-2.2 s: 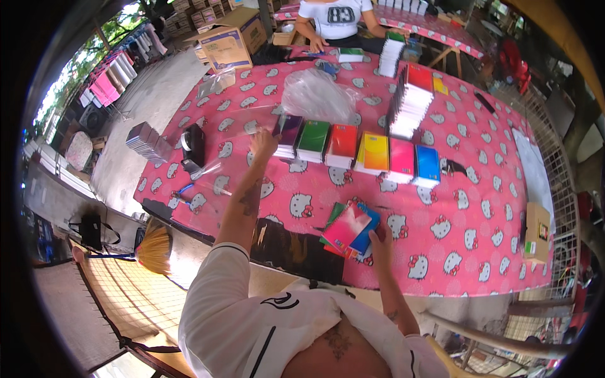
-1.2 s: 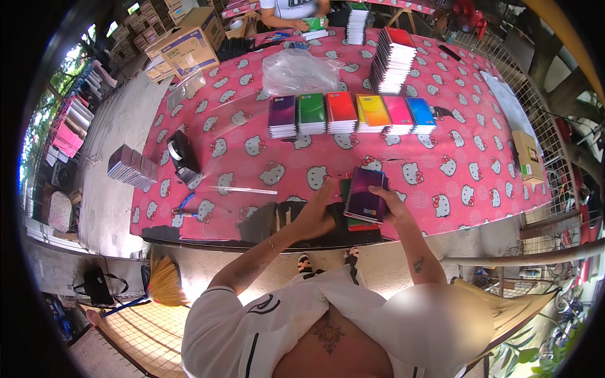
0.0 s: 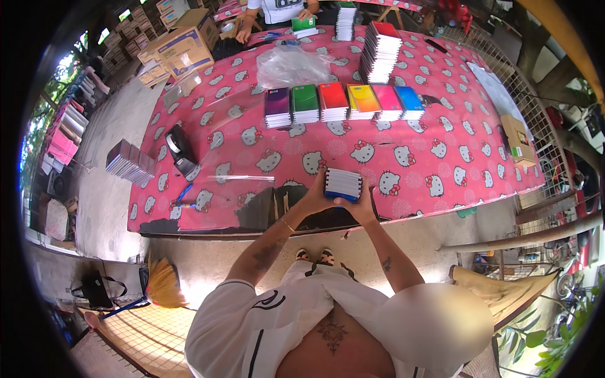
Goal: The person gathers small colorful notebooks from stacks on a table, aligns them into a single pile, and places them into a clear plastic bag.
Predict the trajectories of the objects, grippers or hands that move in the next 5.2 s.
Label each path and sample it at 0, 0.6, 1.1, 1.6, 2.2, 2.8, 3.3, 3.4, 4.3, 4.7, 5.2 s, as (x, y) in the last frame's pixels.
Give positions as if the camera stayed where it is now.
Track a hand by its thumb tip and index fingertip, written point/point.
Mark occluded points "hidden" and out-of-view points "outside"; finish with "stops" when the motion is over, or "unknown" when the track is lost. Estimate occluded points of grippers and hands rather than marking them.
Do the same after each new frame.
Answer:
stack of small colorful notebooks: (342, 185) (343, 189) (232, 174) (253, 169) (245, 169) (245, 169) (258, 168) (259, 167) (264, 166) stops
clear plastic wrapper: hidden hidden (267, 170) (260, 165) (254, 181) (250, 176) (260, 164) stops
left hand: (347, 204)/(337, 168) (343, 205)/(341, 170) (226, 164)/(229, 170) (253, 160)/(242, 172) (236, 191)/(236, 190) (230, 170)/(232, 167) (266, 144)/(266, 142) (267, 143)/(267, 142) (261, 162)/(260, 158) (263, 170)/(264, 168) (261, 177)/(263, 167)
right hand: (335, 200)/(352, 171) (335, 204)/(345, 175) (276, 200)/(281, 167) (277, 169)/(280, 168) (276, 195)/(277, 189) (265, 182)/(266, 171) (244, 195)/(245, 178) (245, 194)/(245, 177) (252, 192)/(247, 173) (258, 191)/(258, 173) (302, 155)/(309, 142)

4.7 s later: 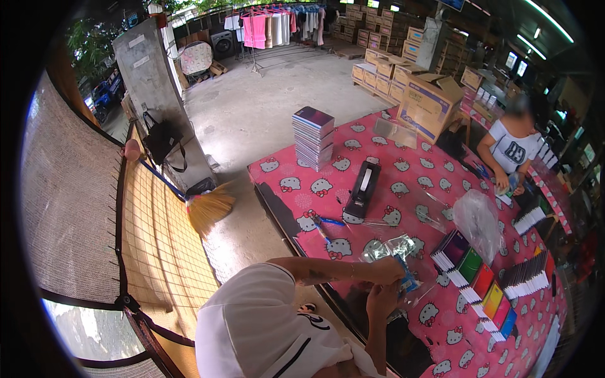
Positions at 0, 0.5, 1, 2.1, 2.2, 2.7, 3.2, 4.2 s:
stack of small colorful notebooks: (405, 278) (401, 281) (396, 275) (393, 268) (399, 274) (398, 277) (405, 274) (402, 274)
clear plastic wrapper: (401, 274) (399, 275) (394, 274) (391, 267) (397, 273) (397, 275) (405, 270) (398, 264)
left hand: (397, 279)/(398, 276) (391, 281)/(399, 276) (369, 218)/(368, 207) (343, 206)/(341, 207) (373, 240)/(373, 241) (391, 276)/(380, 266) (387, 265)/(395, 260) (390, 242)/(397, 239)
right hand: (377, 285)/(392, 275) (431, 301)/(444, 299) (387, 295)/(401, 284) (378, 287)/(388, 281) (380, 292)/(391, 285) (383, 290)/(401, 281) (442, 266)/(419, 270) (394, 267)/(405, 256)

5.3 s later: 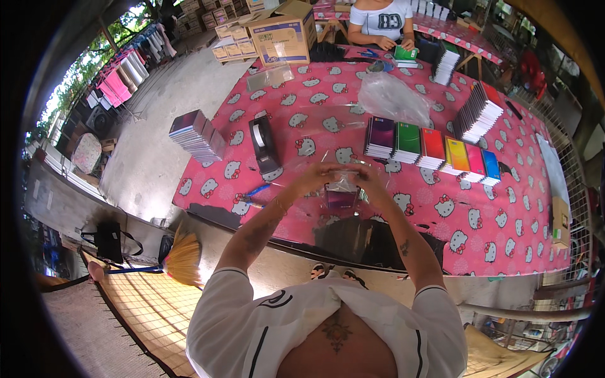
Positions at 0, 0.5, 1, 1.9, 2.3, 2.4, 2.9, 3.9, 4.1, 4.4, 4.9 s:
left hand: (336, 178)/(338, 165) (339, 191)/(338, 180) (337, 192)/(335, 168) (342, 182)/(341, 166) (342, 179)/(337, 168) (341, 181)/(336, 166) (339, 182)/(336, 171) (263, 153)/(263, 155) (262, 165)/(260, 167) (330, 172)/(329, 167) (341, 184)/(342, 170)
right hand: (348, 176)/(345, 166) (347, 190)/(347, 177) (345, 211)/(349, 178) (345, 185)/(349, 172) (343, 192)/(348, 180) (342, 191)/(348, 182) (346, 184)/(349, 172) (348, 182)/(350, 173) (348, 182)/(351, 173) (346, 184)/(351, 172) (352, 182)/(359, 172)

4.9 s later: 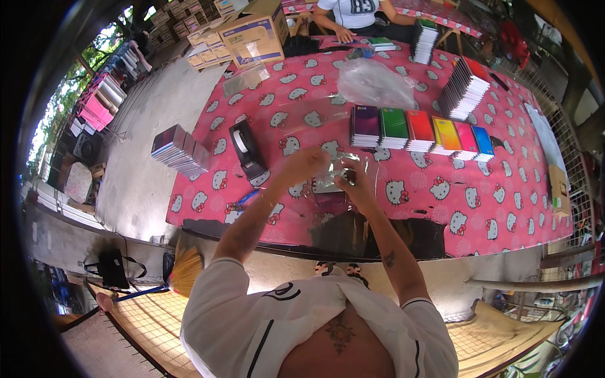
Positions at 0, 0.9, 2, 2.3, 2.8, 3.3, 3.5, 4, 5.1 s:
stack of small colorful notebooks: (330, 188) (326, 200) (317, 202) (322, 203) (316, 202) (315, 201) (318, 202) (321, 204) (312, 212)
clear plastic wrapper: (332, 180) (330, 190) (325, 191) (329, 193) (319, 193) (326, 190) (326, 193) (327, 192) (320, 200)
left hand: (328, 180)/(328, 164) (267, 167)/(267, 163) (308, 191)/(312, 185) (333, 187)/(337, 185) (293, 182)/(297, 176) (307, 186)/(312, 182) (320, 185)/(326, 182) (326, 198)/(331, 170) (316, 205)/(318, 192)
right hand: (339, 177)/(345, 164) (345, 178)/(345, 165) (333, 199)/(337, 176) (334, 222)/(331, 202) (315, 209)/(319, 188) (352, 179)/(353, 165) (335, 191)/(331, 179) (330, 188)/(329, 171) (328, 204)/(324, 193)

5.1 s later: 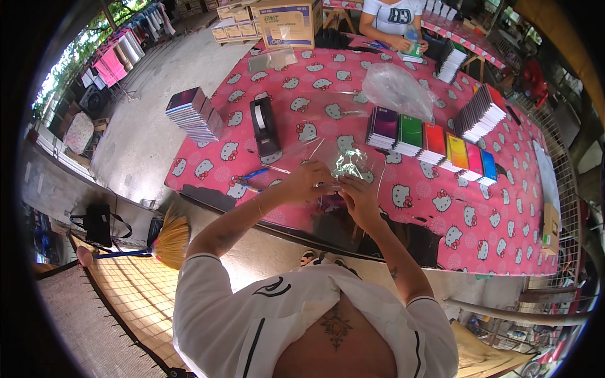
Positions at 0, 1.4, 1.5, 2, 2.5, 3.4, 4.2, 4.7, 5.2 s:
stack of small colorful notebooks: (332, 194) (338, 190) (343, 188) (341, 183) (182, 90) (202, 85) stops
clear plastic wrapper: (334, 188) (338, 184) (342, 182) (344, 180) (187, 90) hidden hidden hidden hidden
blue spiral notebook: hidden hidden hidden hidden (489, 167) (501, 162) (491, 221) stops
yellow spiral notebook: hidden hidden hidden hidden (459, 153) (458, 146) (428, 223) hidden hidden
red spiral notebook: hidden hidden hidden hidden (438, 138) (438, 138) (473, 142) (522, 202) (522, 202)
green spiral notebook: hidden hidden hidden hidden (414, 130) (414, 130) (426, 130) (436, 225) (428, 227)
pink spiral notebook: hidden hidden hidden hidden (478, 158) (478, 158) (478, 158) (483, 158) (451, 222)
yellow spiral notebook: hidden hidden hidden hidden hidden hidden (463, 150) (463, 150) (471, 179)
left hand: (329, 191)/(334, 180) (336, 175)/(332, 167) (344, 176)/(339, 163) (337, 199)/(332, 171) (178, 88)/(182, 108) (455, 167)/(463, 158) (409, 145)/(418, 132) (440, 196)/(435, 189) (448, 152)/(447, 149)
right hand: (340, 193)/(340, 182) (344, 180)/(350, 168) (346, 180)/(353, 168) (360, 198)/(361, 187) (360, 202)/(361, 191) (481, 177)/(483, 166) (436, 157)/(434, 143) (469, 180)/(470, 170) (448, 218)/(448, 211)

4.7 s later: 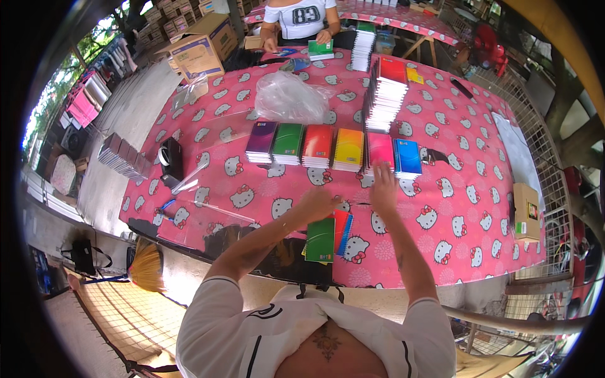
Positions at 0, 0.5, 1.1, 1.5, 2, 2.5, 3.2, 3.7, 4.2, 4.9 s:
green spiral notebook: (320, 239) (309, 243) (309, 243) (309, 243) (309, 243) (309, 243) (309, 243) hidden hidden hidden
pink spiral notebook: (380, 149) (335, 235) (327, 240) (327, 240) (327, 240) (327, 240) (327, 240) hidden hidden hidden
yellow spiral notebook: (349, 147) (329, 185) (346, 164) (324, 214) (329, 190) (306, 247) (306, 247) (306, 247) hidden hidden
green spiral notebook: (288, 140) (288, 140) (288, 140) (288, 140) (288, 140) (283, 138) (337, 140) (324, 205) (307, 244) (307, 244)
purple spiral notebook: (262, 137) (262, 137) (262, 137) (262, 137) (262, 137) (262, 137) (287, 153) (306, 241) (306, 241) hidden
red spiral notebook: (318, 142) (318, 142) (318, 142) (318, 142) (318, 142) (318, 142) (318, 142) (318, 142) (322, 141) (333, 234)
left hand: (335, 204)/(331, 197) (311, 156)/(311, 152) (335, 174)/(342, 165) (315, 224)/(316, 216) (290, 206)/(291, 202) (287, 176)/(282, 155) (295, 189)/(301, 177) (315, 220)/(316, 206) (301, 202)/(308, 186) (249, 139)/(233, 133)
right hand: (375, 178)/(374, 167) (350, 227)/(345, 220) (369, 216)/(361, 205) (348, 203)/(349, 197) (344, 182)/(345, 167) (294, 163)/(291, 146) (373, 144)/(368, 142) (367, 199)/(356, 195) (320, 156)/(318, 146) (345, 223)/(355, 207)

